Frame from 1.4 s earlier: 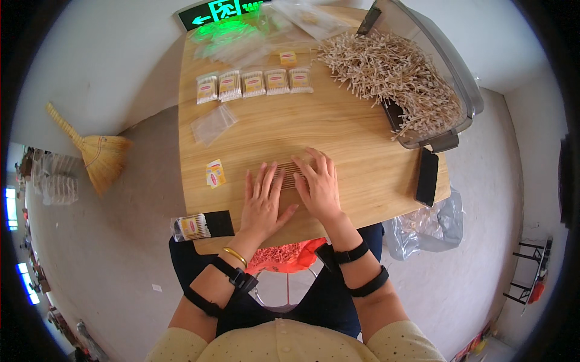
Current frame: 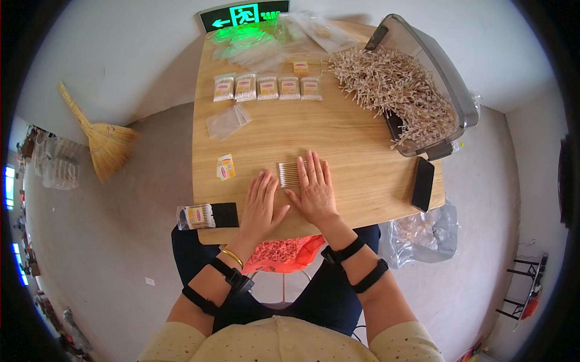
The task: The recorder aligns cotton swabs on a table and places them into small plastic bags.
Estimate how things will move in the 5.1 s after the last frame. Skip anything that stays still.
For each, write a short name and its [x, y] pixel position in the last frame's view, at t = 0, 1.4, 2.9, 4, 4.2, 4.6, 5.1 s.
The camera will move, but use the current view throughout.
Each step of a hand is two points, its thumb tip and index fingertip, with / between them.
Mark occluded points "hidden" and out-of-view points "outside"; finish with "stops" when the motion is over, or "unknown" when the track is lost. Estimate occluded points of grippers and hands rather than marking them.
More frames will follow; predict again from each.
row of cotton swabs: [290, 175] [290, 175] [288, 175] [239, 208] [232, 211] [219, 213] [211, 213]
left hand: [286, 204]/[273, 175] [289, 206]/[276, 175] [290, 192]/[274, 166] [190, 199]/[180, 199] [190, 196]/[193, 205] [188, 196]/[199, 203] [184, 195]/[194, 209]
right hand: [286, 190]/[302, 157] [285, 191]/[301, 156] [286, 191]/[300, 157] [242, 219]/[246, 188] [235, 221]/[236, 192] [222, 225]/[223, 196] [205, 230]/[215, 196]

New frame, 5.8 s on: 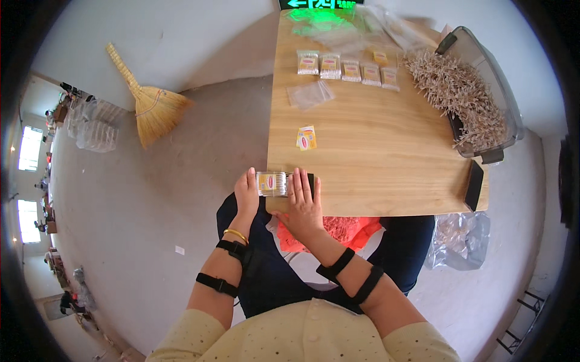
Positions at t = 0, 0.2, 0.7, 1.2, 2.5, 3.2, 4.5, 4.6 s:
small labeled bag of cotton swabs: [270, 184] [275, 184] [273, 183] [269, 182] [260, 180] [233, 188] [338, 334] [347, 329]
left hand: [251, 167]/[253, 180] [252, 166]/[256, 181] [254, 167]/[261, 177] [269, 176]/[267, 176] [265, 174]/[264, 173] [231, 185]/[237, 179] [335, 306]/[334, 306] [338, 308]/[338, 303]
right hand: [274, 212]/[293, 175] [282, 204]/[302, 170] [281, 200]/[293, 168] [282, 192]/[285, 172] [281, 182]/[277, 173] [251, 193]/[253, 188] [347, 340]/[357, 335] [350, 335]/[358, 328]

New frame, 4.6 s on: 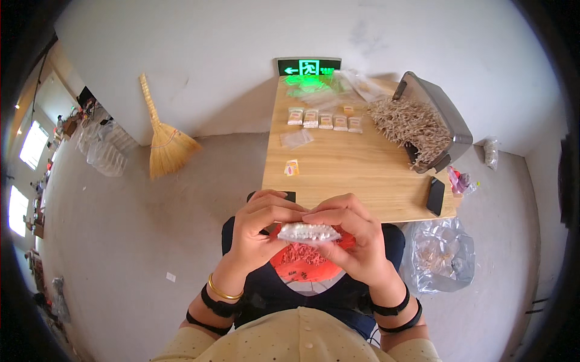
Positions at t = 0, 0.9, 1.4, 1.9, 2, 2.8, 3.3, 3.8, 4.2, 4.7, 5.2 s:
small labeled bag of cotton swabs: [308, 233] [317, 217] [322, 206] [325, 209] [324, 211] [323, 211] [329, 211] [331, 218] [334, 221] [333, 234] [334, 220]
left hand: [304, 233]/[301, 216] [307, 207]/[308, 199] [313, 199]/[312, 200] [321, 205]/[314, 207] [320, 207]/[313, 209] [326, 214]/[322, 203] [332, 220]/[332, 213] [334, 225]/[332, 215] [330, 233]/[327, 198] [329, 241]/[329, 202] [326, 229]/[327, 211]
right hand: [313, 243]/[312, 218] [328, 203]/[325, 201] [331, 196]/[330, 195] [327, 207]/[336, 208] [326, 210]/[335, 211] [328, 209]/[334, 217] [339, 206]/[347, 208] [344, 213]/[352, 209] [336, 234]/[340, 214] [339, 245]/[335, 223] [338, 230]/[343, 212]

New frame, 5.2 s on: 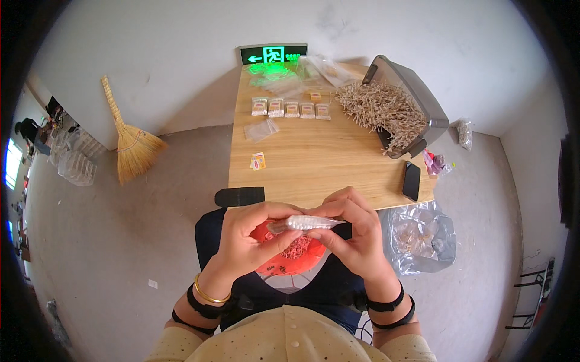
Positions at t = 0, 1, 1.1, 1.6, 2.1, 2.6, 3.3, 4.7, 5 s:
small labeled bag of cotton swabs: [304, 224] [300, 240] [300, 240] [282, 222] [286, 224] [290, 223] [294, 215] [293, 209] [304, 232]
left hand: [297, 233]/[295, 213] [306, 248]/[306, 225] [306, 248]/[306, 226] [297, 227]/[291, 206] [295, 228]/[295, 210] [291, 219]/[298, 208] [288, 211]/[295, 200] [287, 212]/[280, 195] [304, 241]/[300, 221]
right hand: [310, 234]/[313, 214] [297, 239]/[291, 234] [297, 240]/[291, 234] [300, 239]/[292, 233] [310, 242]/[298, 240] [314, 232]/[320, 230] [322, 203]/[320, 210] [297, 234]/[297, 226] [301, 230]/[299, 225]

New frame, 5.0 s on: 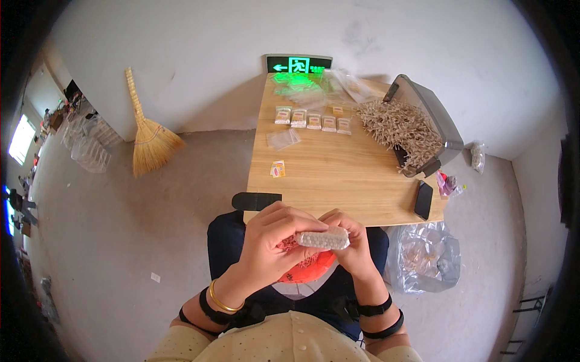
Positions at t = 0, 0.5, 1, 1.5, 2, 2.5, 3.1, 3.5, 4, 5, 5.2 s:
small labeled bag of cotton swabs: [323, 239] [331, 243] [322, 220] [314, 214] [313, 202] [314, 203] [309, 209] [312, 210] [310, 217] [321, 276] [321, 278]
left hand: [323, 246]/[322, 227] [320, 253]/[327, 232] [311, 227]/[305, 202] [304, 213]/[299, 210] [306, 204]/[296, 206] [304, 207]/[296, 209] [304, 215]/[296, 215] [306, 214]/[296, 214] [307, 210]/[298, 208] [320, 269]/[327, 250] [321, 272]/[328, 253]
right hand: [319, 237]/[317, 232] [320, 238]/[316, 234] [333, 220]/[337, 215] [324, 214]/[329, 210] [317, 207]/[322, 202] [315, 215]/[316, 207] [308, 217]/[319, 216] [314, 218]/[318, 214] [313, 212]/[317, 208] [312, 250]/[310, 241] [313, 249]/[310, 241]

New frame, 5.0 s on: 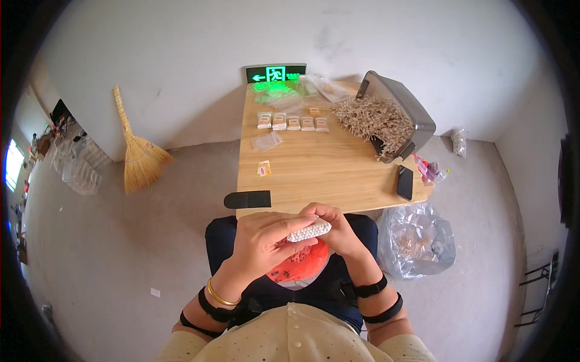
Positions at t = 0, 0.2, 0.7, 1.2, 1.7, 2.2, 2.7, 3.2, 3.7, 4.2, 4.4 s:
small labeled bag of cotton swabs: [309, 231] [309, 232] [302, 215] [298, 198] [317, 149] [300, 120] stops
small empty clear plastic bag: hidden hidden hidden hidden hidden hidden [265, 149] [268, 143] [270, 145] [263, 144] [260, 172]
left hand: [310, 238]/[313, 216] [312, 240]/[314, 219] [298, 227]/[294, 224] [299, 211]/[296, 208] [288, 196]/[286, 198] [289, 198]/[286, 198] [289, 198]/[285, 199] [288, 197]/[284, 199] [289, 198]/[286, 199] [283, 194]/[280, 188] [269, 177]/[267, 174]
right hand: [302, 228]/[300, 220] [303, 226]/[299, 220] [317, 203]/[312, 205] [306, 209]/[302, 209] [322, 156]/[320, 158] [305, 125]/[309, 125] [274, 153]/[272, 148] [280, 147]/[280, 144] [277, 167]/[272, 155] [278, 170]/[271, 154] [280, 199]/[269, 185]

